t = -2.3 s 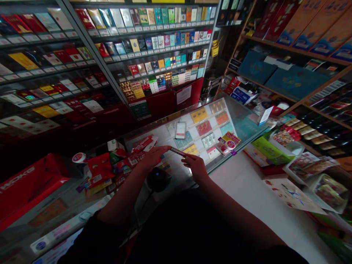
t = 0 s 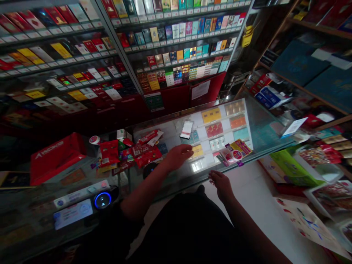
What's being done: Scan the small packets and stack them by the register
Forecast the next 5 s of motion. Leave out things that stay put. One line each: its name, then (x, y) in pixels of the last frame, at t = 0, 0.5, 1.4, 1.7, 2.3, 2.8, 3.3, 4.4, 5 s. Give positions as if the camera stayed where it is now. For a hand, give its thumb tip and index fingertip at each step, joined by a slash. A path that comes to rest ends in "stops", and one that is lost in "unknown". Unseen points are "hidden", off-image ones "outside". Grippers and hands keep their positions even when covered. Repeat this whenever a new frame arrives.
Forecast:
red stick sachet: (149, 137) (149, 137) (148, 134) (153, 134) (160, 144) (163, 145) (166, 152) (168, 158) (182, 156)
left hand: (192, 152)/(192, 149) (144, 145)/(143, 144) (144, 140)/(143, 141) (147, 141)/(146, 140) (152, 148)/(154, 146) (153, 146)/(153, 145) (158, 150)/(158, 148) (161, 154)/(162, 151) (163, 151)/(162, 150)
right hand: (210, 173)/(210, 172) (187, 163)/(189, 161) (179, 159)/(180, 157) (171, 149)/(172, 147) (166, 142)/(170, 141) (172, 144)/(176, 143) (176, 152)/(178, 152) (177, 161)/(179, 158) (190, 160)/(191, 159)

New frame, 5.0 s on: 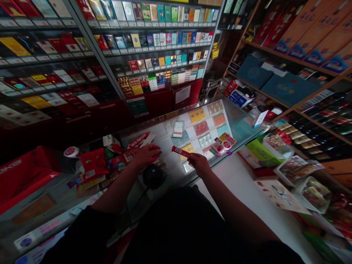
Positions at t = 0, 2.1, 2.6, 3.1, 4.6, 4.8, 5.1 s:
red stick sachet: (181, 152) (210, 157) stops
long white stick sachet: (148, 140) (148, 138) (152, 141) (156, 142) (164, 145) (166, 148) (167, 153)
left hand: (161, 151)/(159, 150) (152, 146)/(148, 143) (148, 146)/(148, 144) (148, 149)/(147, 145) (154, 143)/(153, 147) (156, 146)/(154, 148) (157, 149)/(158, 150)
right hand: (188, 155)/(189, 155) (208, 156)/(210, 158) (180, 149)/(179, 149) unknown

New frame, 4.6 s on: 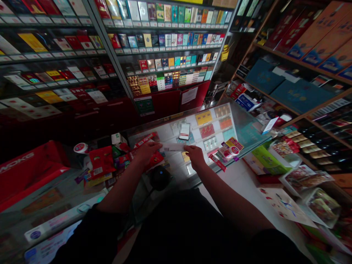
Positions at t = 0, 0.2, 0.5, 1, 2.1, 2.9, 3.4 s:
long white stick sachet: (173, 147) (175, 150) (175, 155) (175, 159) (216, 161) (223, 162) (221, 160)
left hand: (163, 145)/(161, 148) (164, 147)/(162, 149) (165, 150)/(165, 151) (167, 156)/(166, 156) unknown

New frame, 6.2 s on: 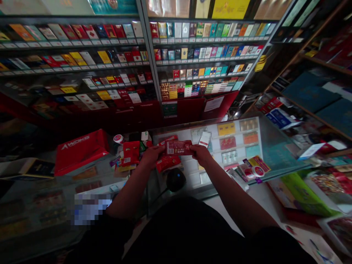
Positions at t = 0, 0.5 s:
flat dark red snack packet with barcode: (178, 147) (195, 150)
left hand: (166, 146)/(165, 148) (183, 147)/(181, 148)
right hand: (189, 147)/(191, 148) (206, 152)/(206, 154)

